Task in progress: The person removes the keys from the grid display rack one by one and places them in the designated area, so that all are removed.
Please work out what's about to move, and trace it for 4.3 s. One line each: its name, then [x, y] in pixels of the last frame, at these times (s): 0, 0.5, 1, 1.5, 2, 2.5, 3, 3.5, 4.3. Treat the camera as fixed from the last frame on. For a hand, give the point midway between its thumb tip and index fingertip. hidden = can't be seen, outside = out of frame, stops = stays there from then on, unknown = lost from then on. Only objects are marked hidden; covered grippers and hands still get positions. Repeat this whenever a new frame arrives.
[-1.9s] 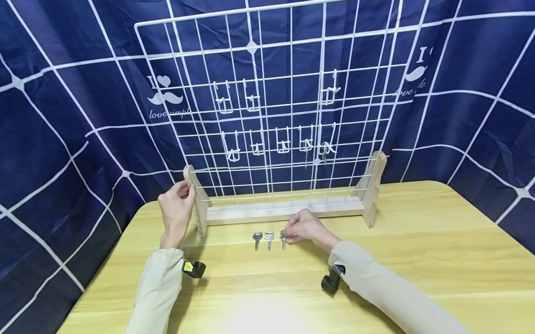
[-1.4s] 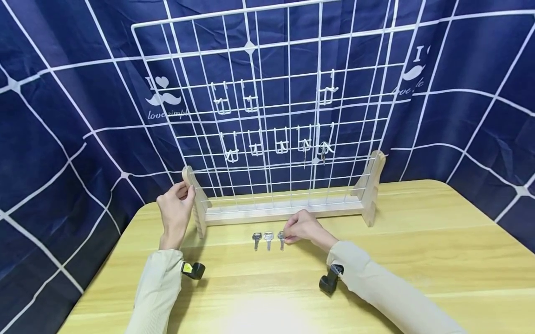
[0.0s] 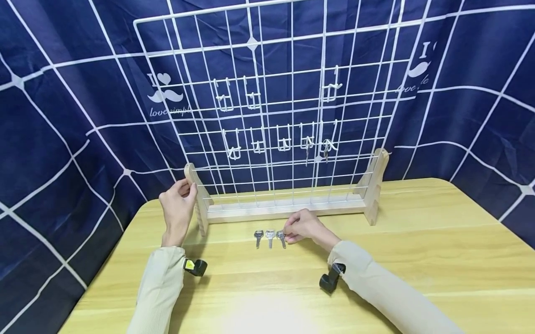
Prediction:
right hand: [292, 235] [290, 235] [293, 231] [310, 189] [318, 160] [318, 154] [320, 152] [319, 153] [322, 149]

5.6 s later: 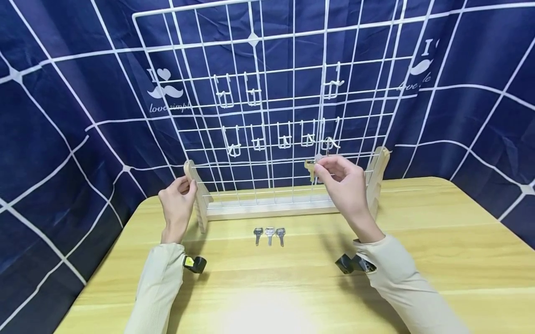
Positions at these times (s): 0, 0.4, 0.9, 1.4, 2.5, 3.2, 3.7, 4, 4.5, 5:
silver key: [311, 171] [311, 178] [310, 185] [307, 197] [295, 228] [294, 235] stops
right hand: [325, 167] [325, 175] [322, 183] [320, 196] [305, 227] [304, 235] stops

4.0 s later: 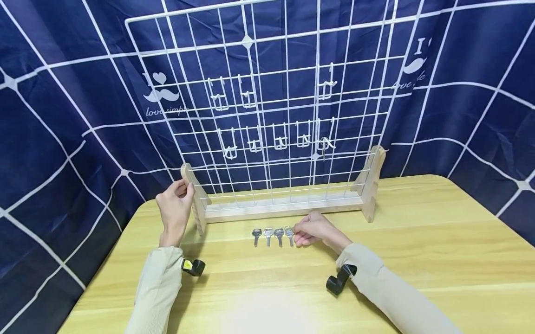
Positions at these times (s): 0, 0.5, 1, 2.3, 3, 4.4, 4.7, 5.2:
silver key: [324, 148] [324, 148] [324, 148] [324, 148] [324, 148] [323, 153] [322, 157] [324, 160]
right hand: [300, 235] [300, 235] [302, 235] [323, 189] [336, 156] [336, 149] [335, 152] [337, 158]

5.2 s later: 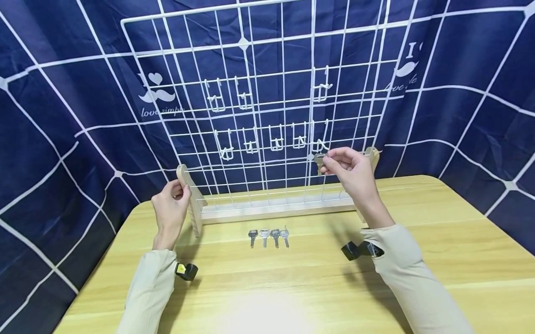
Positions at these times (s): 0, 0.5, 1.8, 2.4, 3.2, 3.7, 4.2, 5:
silver key: [319, 161] [324, 162] [318, 186] [310, 200] [308, 211] [306, 222] [303, 230] [297, 234]
right hand: [333, 159] [339, 159] [331, 183] [322, 198] [319, 210] [318, 219] [315, 228] [308, 233]

